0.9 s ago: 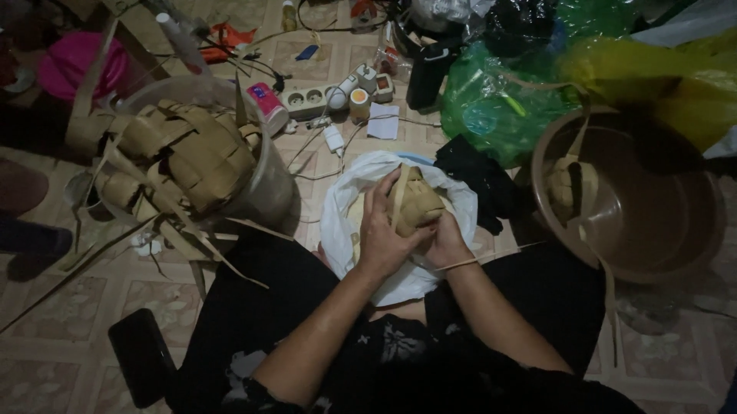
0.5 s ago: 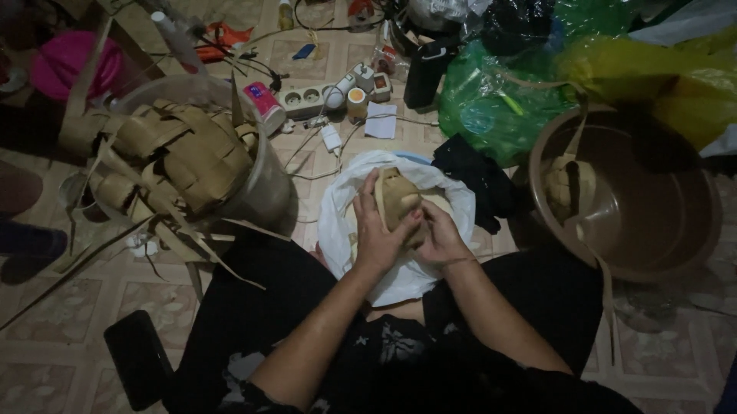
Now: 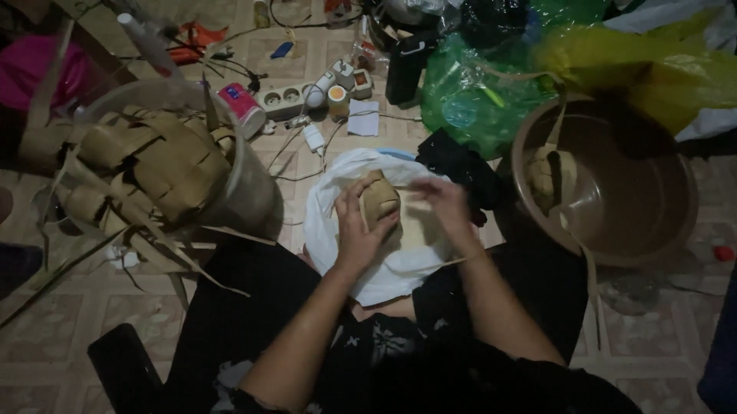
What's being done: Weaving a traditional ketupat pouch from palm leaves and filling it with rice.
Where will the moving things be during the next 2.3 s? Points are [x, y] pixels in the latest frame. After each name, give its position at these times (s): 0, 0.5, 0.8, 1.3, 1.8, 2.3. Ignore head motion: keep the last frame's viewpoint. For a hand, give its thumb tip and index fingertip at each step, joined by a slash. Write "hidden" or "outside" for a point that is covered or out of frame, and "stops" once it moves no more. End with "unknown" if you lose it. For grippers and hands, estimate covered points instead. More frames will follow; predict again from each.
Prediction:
woven palm-leaf ketupat pouch: [379, 201] [386, 210] [387, 217] stops
black cloth: [458, 170] [456, 172] [467, 123] [423, 127] [433, 115] [462, 142]
left hand: [403, 217]/[371, 177] [408, 238]/[384, 196] [413, 160]/[397, 156] [403, 125]/[410, 126] [454, 141]/[429, 113] [401, 227]/[407, 216]
right hand: [425, 192]/[416, 179] [458, 189]/[461, 174] [467, 140]/[466, 123] [413, 157]/[413, 153] [440, 127]/[442, 113] [436, 203]/[432, 187]

